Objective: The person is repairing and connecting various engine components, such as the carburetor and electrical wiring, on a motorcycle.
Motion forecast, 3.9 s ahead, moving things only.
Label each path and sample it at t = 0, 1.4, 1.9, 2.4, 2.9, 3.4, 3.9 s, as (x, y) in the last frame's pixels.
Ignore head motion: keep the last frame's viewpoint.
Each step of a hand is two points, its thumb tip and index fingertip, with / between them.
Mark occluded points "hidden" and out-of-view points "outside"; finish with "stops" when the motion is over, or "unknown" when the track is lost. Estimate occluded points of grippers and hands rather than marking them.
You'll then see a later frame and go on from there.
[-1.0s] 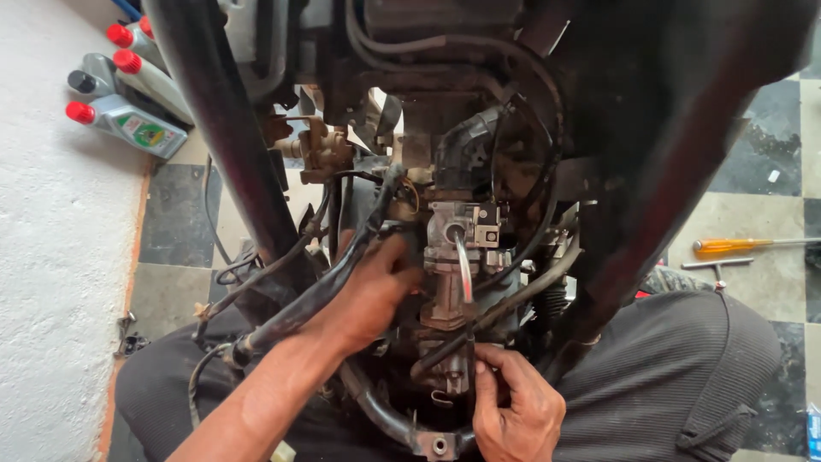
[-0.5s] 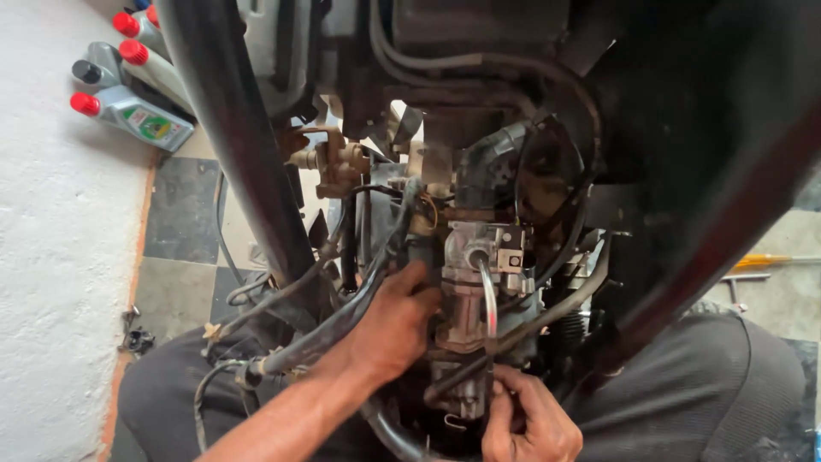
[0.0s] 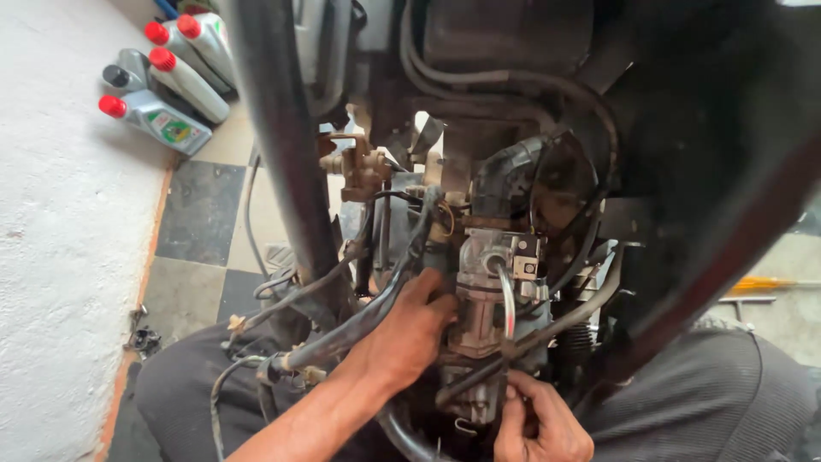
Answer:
short black rubber hose: hidden (430, 356) (457, 406) (492, 428) (501, 401) (507, 385) (527, 345)
black wiring harness with white connector: (353, 327) (353, 327) (353, 327) (353, 327) (353, 327) (353, 327) (315, 307)
left hand: (447, 323)/(452, 313) (408, 360)/(425, 344) (455, 408)/(451, 380) (477, 431)/(449, 387) (490, 425)/(471, 409) (477, 396)/(465, 383) (403, 269)/(405, 257)
right hand: (517, 387)/(511, 374) (518, 386)/(518, 372) (483, 441)/(522, 383) (519, 420)/(521, 399) (515, 388)/(518, 386) (530, 384)/(536, 371) (540, 355)/(546, 320)

